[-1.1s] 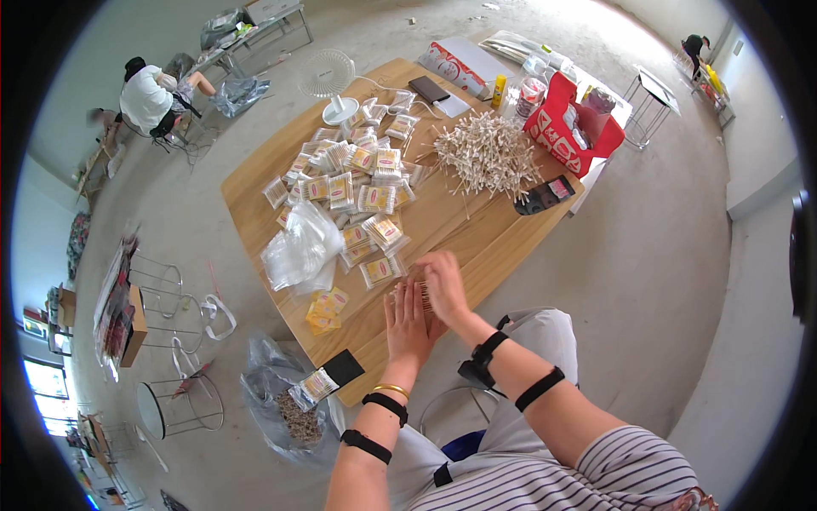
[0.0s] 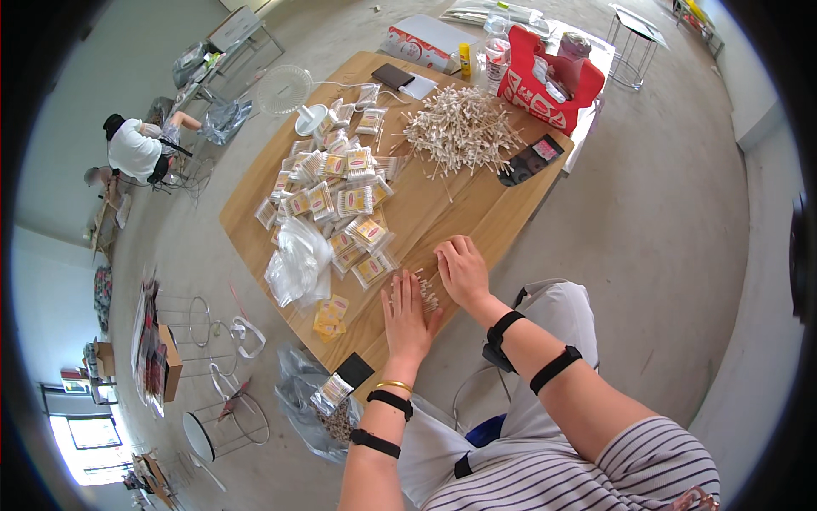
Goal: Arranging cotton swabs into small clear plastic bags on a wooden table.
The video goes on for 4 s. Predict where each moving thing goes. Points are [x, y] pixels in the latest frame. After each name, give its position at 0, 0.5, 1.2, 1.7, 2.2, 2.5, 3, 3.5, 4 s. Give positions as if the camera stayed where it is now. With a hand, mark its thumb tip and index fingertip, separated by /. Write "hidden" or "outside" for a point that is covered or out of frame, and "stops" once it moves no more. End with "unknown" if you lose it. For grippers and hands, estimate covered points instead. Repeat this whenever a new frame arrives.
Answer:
small bunch of wooden cotton swabs: [424, 290] [428, 291] [426, 294] [423, 287] [402, 286] [414, 292] [424, 288] [420, 293] [412, 295]
left hand: [439, 309]/[414, 276] [442, 309]/[417, 275] [440, 322]/[424, 286] [445, 310]/[410, 273] [414, 298]/[382, 272] [396, 302]/[372, 276] [441, 301]/[411, 272] [428, 305]/[404, 281] [442, 327]/[416, 302]
right hand: [440, 255]/[441, 252] [439, 256]/[440, 252] [440, 256]/[442, 252] [439, 254]/[440, 251] [408, 274]/[397, 264] [449, 257]/[439, 246] [448, 263]/[439, 253] [447, 268]/[440, 261] [426, 290]/[419, 285]

